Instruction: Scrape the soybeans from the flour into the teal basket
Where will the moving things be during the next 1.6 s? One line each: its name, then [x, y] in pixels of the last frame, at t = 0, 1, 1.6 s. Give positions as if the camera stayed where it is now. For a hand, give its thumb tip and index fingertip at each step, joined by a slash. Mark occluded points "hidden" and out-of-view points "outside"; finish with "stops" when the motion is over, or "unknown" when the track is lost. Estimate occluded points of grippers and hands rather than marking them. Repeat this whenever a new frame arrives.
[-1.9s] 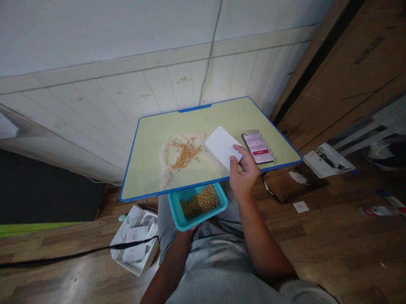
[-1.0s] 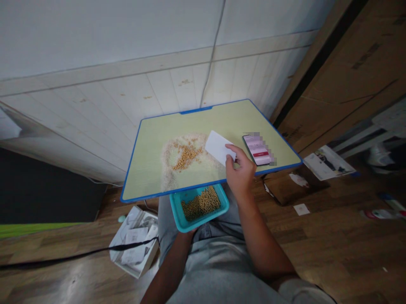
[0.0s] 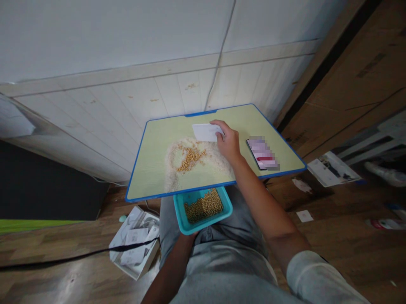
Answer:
right hand: [219, 135]/[208, 124] [216, 136]/[205, 125] [210, 134]/[199, 125]

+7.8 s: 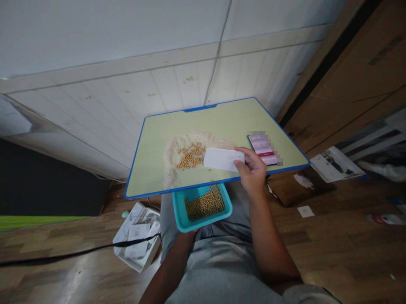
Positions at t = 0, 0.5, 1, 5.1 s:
white plastic scraper card: [223, 160] [223, 164] [221, 168] [213, 157]
right hand: [234, 161]/[234, 151] [233, 164]/[232, 154] [232, 167]/[230, 158] [225, 162]/[220, 153]

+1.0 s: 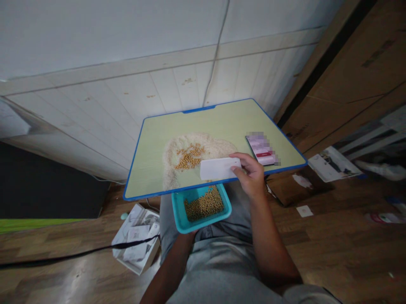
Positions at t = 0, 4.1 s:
white plastic scraper card: [219, 169] [212, 158]
right hand: [231, 167]/[228, 158] [223, 162]/[219, 154]

